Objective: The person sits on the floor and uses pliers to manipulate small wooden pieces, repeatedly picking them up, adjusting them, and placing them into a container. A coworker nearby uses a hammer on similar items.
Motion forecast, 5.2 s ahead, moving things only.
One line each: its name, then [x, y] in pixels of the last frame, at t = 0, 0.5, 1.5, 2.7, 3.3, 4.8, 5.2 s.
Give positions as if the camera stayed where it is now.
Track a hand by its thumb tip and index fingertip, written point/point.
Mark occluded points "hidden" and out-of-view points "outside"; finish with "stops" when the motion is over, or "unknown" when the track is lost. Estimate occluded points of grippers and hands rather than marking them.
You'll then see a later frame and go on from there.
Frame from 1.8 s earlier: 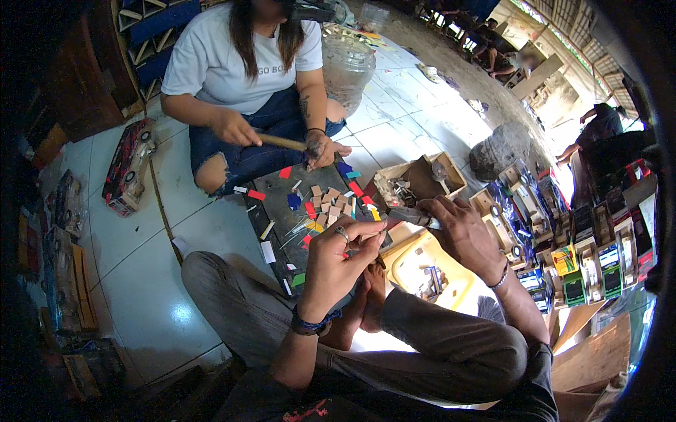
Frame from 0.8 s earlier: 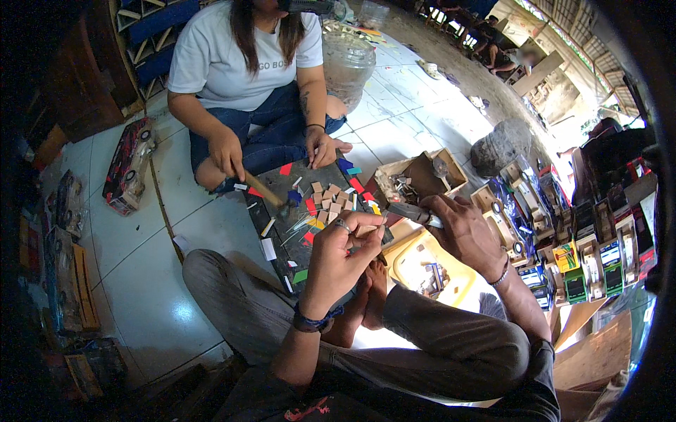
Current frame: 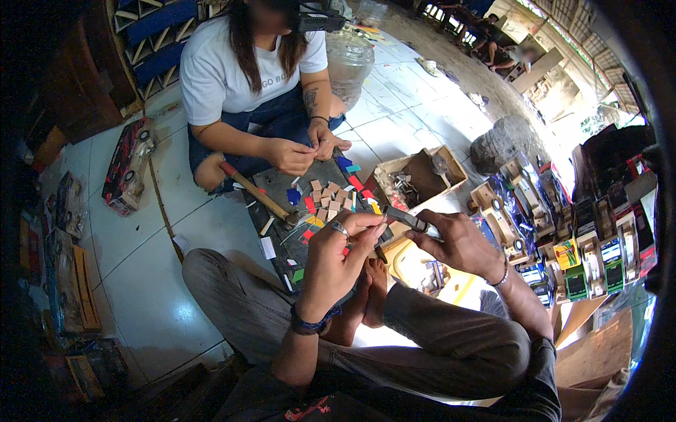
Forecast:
metal pliers with pale handles: [410, 220] [412, 243] [380, 261] [397, 262] [395, 256] [461, 193] [424, 220]
small flat wooden piece: [376, 225] [375, 234] [351, 231] [344, 238] [344, 221] [310, 215] [291, 216]
left hand: [375, 232]/[377, 216] [374, 238]/[373, 230] [356, 234]/[349, 216] [359, 249]/[351, 226] [339, 228]/[337, 203] [316, 221]/[311, 198] [301, 221]/[297, 211]
right hand: [414, 241]/[415, 219] [405, 272]/[410, 265] [368, 280]/[372, 281] [381, 283]/[396, 293] [389, 275]/[390, 281] [447, 187]/[445, 187] [408, 219]/[409, 224]

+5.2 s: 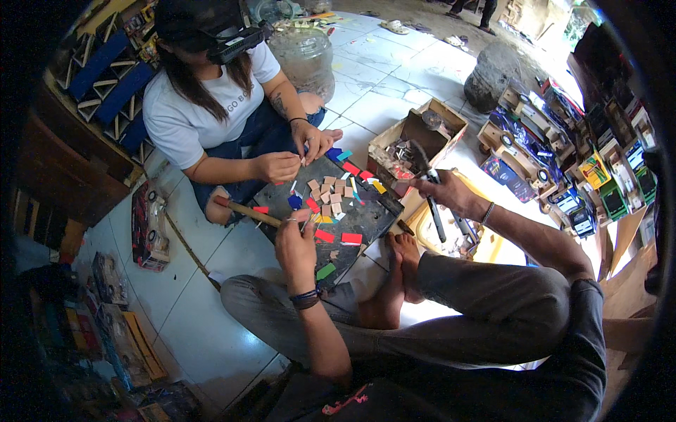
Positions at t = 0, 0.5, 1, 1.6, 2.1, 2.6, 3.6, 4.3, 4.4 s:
metal pliers with pale handles: [432, 181] [410, 264] [468, 223] [459, 251] [453, 238] [435, 252] [442, 242] [433, 250] [433, 249]
left hand: [312, 223]/[306, 214] [335, 215]/[328, 209] [348, 230]/[340, 214] [360, 238]/[353, 218] [366, 238]/[358, 219] [372, 241]/[364, 221] [376, 240]/[368, 220] stops
right hand: [414, 187]/[419, 191] [424, 267]/[417, 257] [486, 231]/[486, 225] [470, 259]/[469, 254] [459, 249]/[461, 250] [437, 268]/[440, 268] [435, 256]/[438, 255] stops

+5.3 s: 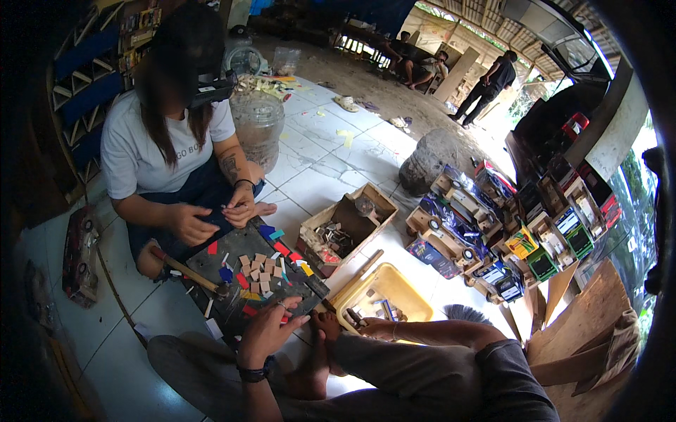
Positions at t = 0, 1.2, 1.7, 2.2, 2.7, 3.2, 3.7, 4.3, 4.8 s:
metal pliers with pale handles: [359, 322] [375, 310] [372, 282] [315, 294] [352, 282] [367, 283] [334, 272] [345, 272] [338, 279]
small flat wooden piece: hidden hidden hidden [285, 286] [291, 286] [285, 287] [295, 288] [309, 290] [289, 290]
left hand: [305, 319]/[297, 298] [303, 317]/[295, 296] [315, 316]/[309, 293] [290, 284]/[287, 278] [290, 287]/[291, 278] [290, 286]/[292, 287] [328, 353]/[332, 346] [313, 297]/[309, 274] [298, 297]/[287, 282]
right hand: [358, 332]/[361, 332] [365, 318]/[369, 324] [364, 282]/[360, 284] [301, 297]/[292, 285] [351, 298]/[339, 289] [358, 286]/[350, 282] [320, 271]/[310, 269] [337, 286]/[331, 276] [351, 288]/[341, 268]

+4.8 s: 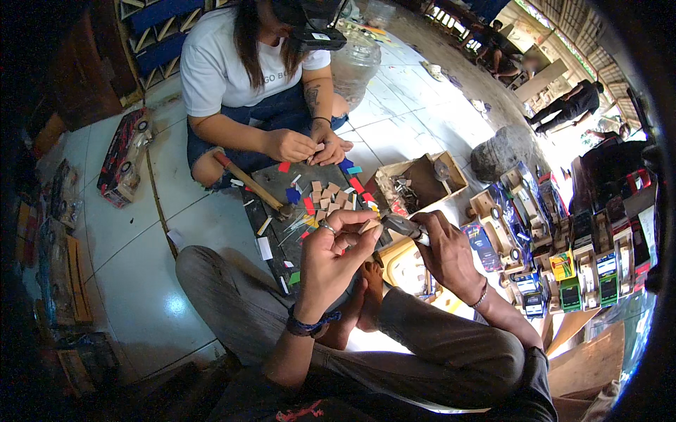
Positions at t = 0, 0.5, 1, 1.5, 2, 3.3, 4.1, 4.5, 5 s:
metal pliers with pale handles: [411, 230] [412, 230] [412, 230] [412, 238] [415, 234] [405, 256] [406, 253] [406, 251] [400, 239]
small flat wooden piece: [369, 226] [374, 230] [377, 227] [385, 233] [379, 229] [359, 225] [363, 230] [368, 239] [367, 239]
left hand: [376, 235]/[369, 216] [382, 238]/[378, 219] [381, 236]/[380, 215] [378, 239]/[382, 219] [382, 240]/[379, 218] [365, 229]/[358, 226] [365, 235]/[365, 230] [364, 239]/[366, 236] [367, 242]/[366, 237]
right hand: [420, 243]/[418, 221] [423, 242]/[423, 219] [420, 246]/[423, 223] [408, 250]/[411, 227] [422, 243]/[425, 221] [396, 264]/[392, 265] [409, 247]/[395, 259] [407, 262]/[395, 258] [404, 264]/[404, 226]

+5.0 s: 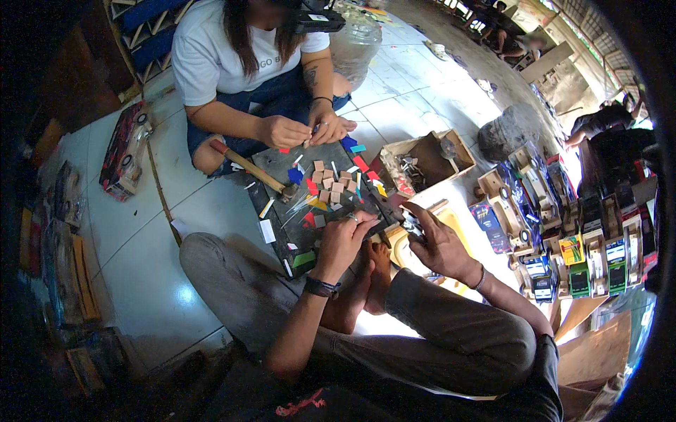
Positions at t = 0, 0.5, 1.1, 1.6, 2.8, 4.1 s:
metal pliers with pale handles: [407, 218] [403, 211] [392, 219] [404, 213] [405, 212] [410, 211]
left hand: [372, 222]/[372, 217] [371, 221]/[371, 218] [370, 221]/[370, 218] [372, 220]/[373, 218] [349, 203]/[356, 201] [371, 222]/[373, 219]

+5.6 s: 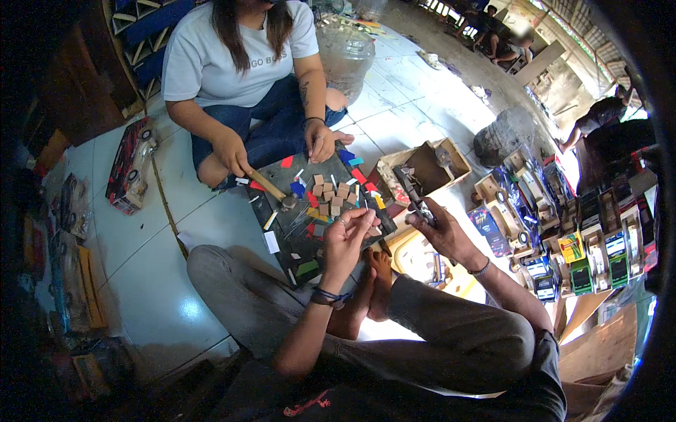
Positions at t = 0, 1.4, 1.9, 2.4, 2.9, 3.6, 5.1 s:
metal pliers with pale handles: [418, 205] [429, 207] [416, 231] [444, 198] [416, 214] [421, 220] [419, 226]
small flat wooden piece: [373, 229] [406, 241] [406, 244] [387, 233] [372, 224] [379, 231] [378, 228]
left hand: [371, 216]/[374, 212] [406, 252]/[403, 238] [404, 251]/[402, 242] [393, 247]/[386, 221] [376, 238]/[370, 204] [384, 244]/[379, 211] [379, 242]/[374, 217]
right hand: [410, 219]/[412, 204] [413, 224]/[414, 212] [419, 245]/[411, 217] [427, 214]/[425, 194] [439, 228]/[421, 196] [438, 230]/[422, 203] [428, 240]/[424, 217]

